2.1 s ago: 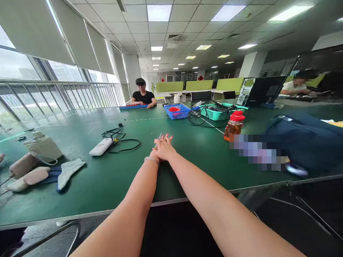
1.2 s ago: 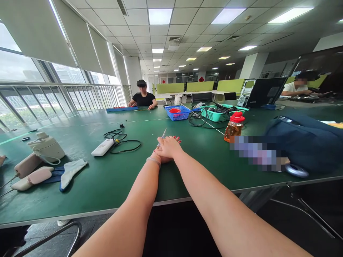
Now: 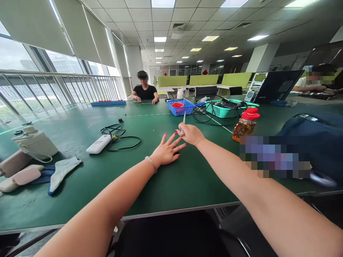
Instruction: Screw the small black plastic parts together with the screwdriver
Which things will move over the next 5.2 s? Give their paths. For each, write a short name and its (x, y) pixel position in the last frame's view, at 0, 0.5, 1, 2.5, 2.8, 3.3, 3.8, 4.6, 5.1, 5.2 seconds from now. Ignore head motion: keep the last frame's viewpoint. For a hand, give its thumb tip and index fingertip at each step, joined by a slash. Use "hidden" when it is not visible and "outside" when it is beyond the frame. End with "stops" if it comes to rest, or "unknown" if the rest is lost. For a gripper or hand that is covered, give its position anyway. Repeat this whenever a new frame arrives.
screwdriver with pale purple handle: (183, 126) (187, 148) (186, 160) (184, 156) (185, 155) (187, 153) (191, 149) (191, 144) stops
left hand: (180, 155)/(186, 145) (175, 153)/(175, 148) stops
right hand: (177, 131)/(179, 131) (185, 146)/(184, 150) (178, 161)/(184, 162) (179, 153)/(181, 158) (180, 154)/(182, 158) (182, 151)/(184, 156) (186, 147)/(187, 152) (186, 143)/(187, 147) stops

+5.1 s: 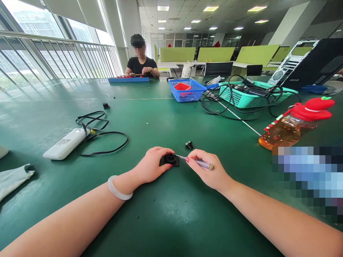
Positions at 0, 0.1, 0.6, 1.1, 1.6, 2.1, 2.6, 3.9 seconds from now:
screwdriver with pale purple handle: (195, 161) (197, 161) (198, 169) (192, 175) (197, 168) (211, 143) (209, 147) (204, 154)
left hand: (171, 165)/(175, 155) (171, 165)/(175, 154) (171, 167)/(175, 154) (171, 167)/(175, 154) (172, 160)/(175, 152) (160, 153)/(168, 149) (160, 154)/(165, 156) (79, 192)/(97, 177)
right hand: (187, 158)/(190, 166) (189, 157)/(191, 165) (189, 162)/(194, 175) (184, 176)/(185, 182) (188, 168)/(188, 174) (206, 139)/(201, 144) (204, 140)/(200, 150) (200, 149)/(194, 159)

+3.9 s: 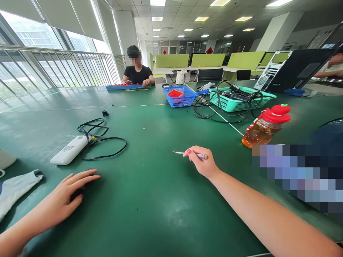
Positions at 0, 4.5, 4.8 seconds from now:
black plastic base: hidden (94, 178) (161, 159)
left hand: (85, 192)/(101, 178) (103, 182)/(105, 167) (161, 164)/(164, 149)
right hand: (188, 150)/(184, 158) (185, 155)/(182, 162) (188, 156)/(189, 165)

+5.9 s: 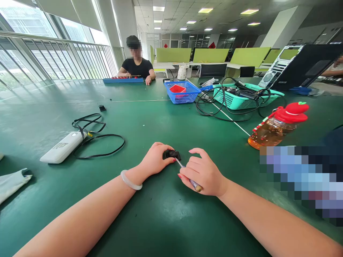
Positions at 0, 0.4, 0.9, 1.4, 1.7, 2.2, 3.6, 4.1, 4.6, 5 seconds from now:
screwdriver with pale purple handle: (189, 176) (189, 175) (188, 176) (188, 176) (187, 175) (191, 169) (194, 160) (198, 155) (198, 157) (195, 166)
right hand: (181, 171)/(184, 176) (182, 171)/(184, 176) (181, 172)/(184, 178) (181, 172)/(184, 178) (181, 172)/(184, 177) (185, 164)/(186, 171) (189, 157)/(189, 162) (193, 148)/(193, 158) (193, 148)/(195, 161) (189, 158)/(193, 170)

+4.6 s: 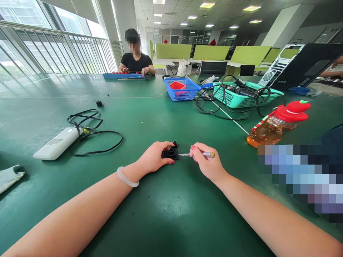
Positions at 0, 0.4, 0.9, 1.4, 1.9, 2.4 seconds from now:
screwdriver with pale purple handle: (197, 155) (194, 163) (192, 167) (196, 157) (197, 145) (197, 145)
left hand: (173, 162)/(174, 146) (173, 163)/(174, 146) (176, 165)/(177, 147) (174, 162)/(177, 148) (158, 147)/(164, 141) (177, 157)/(174, 141)
right hand: (192, 146)/(194, 159) (188, 156)/(191, 168) (185, 162)/(187, 171) (191, 150)/(191, 162) (193, 142)/(192, 147) (198, 137)/(195, 146)

